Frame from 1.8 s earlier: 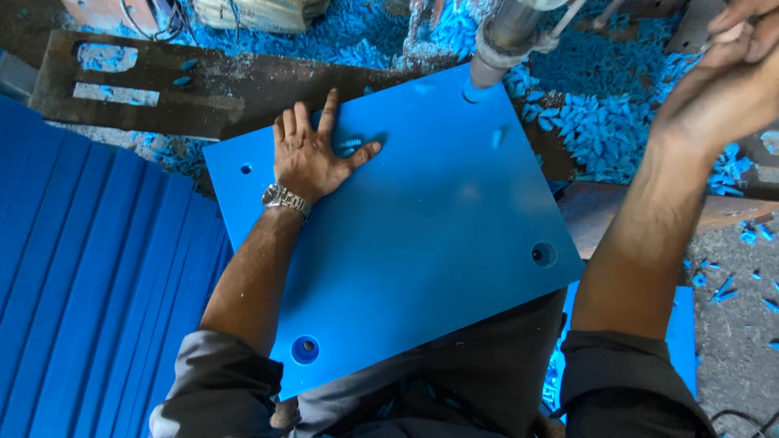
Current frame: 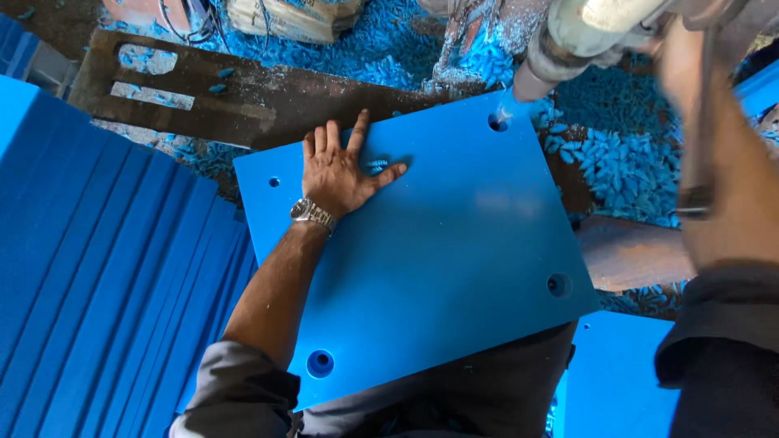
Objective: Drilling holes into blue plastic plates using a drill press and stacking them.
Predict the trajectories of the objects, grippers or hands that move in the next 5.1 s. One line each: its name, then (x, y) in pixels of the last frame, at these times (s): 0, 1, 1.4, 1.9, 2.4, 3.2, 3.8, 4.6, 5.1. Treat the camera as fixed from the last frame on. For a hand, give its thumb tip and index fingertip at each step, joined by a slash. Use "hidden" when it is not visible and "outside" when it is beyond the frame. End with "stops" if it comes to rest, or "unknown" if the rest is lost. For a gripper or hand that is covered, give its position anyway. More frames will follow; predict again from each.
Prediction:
blue plastic plate with four corner holes: (411, 237) (407, 258) (389, 297) (392, 288) (389, 291) (380, 266) (393, 268) (416, 254) (414, 241)
drill press feed handle with black knob: hidden (666, 105) (652, 113) (656, 121) (658, 124) (658, 117) (663, 113) stops
left hand: (402, 175)/(363, 112) (599, 360)/(601, 309) (565, 435)/(561, 391) (529, 212)/(531, 194) (564, 306)/(572, 290) outside outside outside/(283, 419) (287, 419)/(284, 400)

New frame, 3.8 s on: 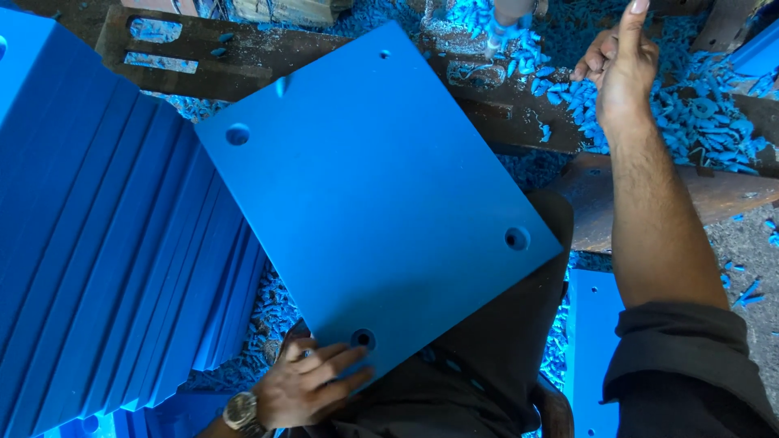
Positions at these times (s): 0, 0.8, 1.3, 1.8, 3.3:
blue plastic plate with four corner holes: (375, 195) (399, 187) (402, 186) (406, 187) (406, 152)
left hand: (340, 394)/(370, 378) (289, 353)/(273, 331) (280, 345)/(278, 329) (297, 281)/(278, 245) (391, 57)/(365, 7)
right hand: (645, 18)/(612, 64) (649, 17)/(621, 62) (655, 16)/(625, 63) (657, 17)/(622, 60) (651, 99)/(641, 121)

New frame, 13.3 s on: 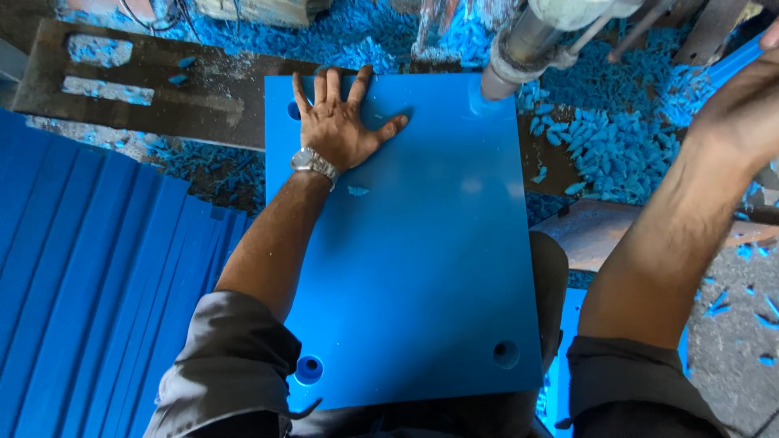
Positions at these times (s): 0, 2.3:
left hand: (403, 122)/(364, 64) (406, 137)/(369, 77)
right hand: outside/(778, 54) outside/(649, 13)

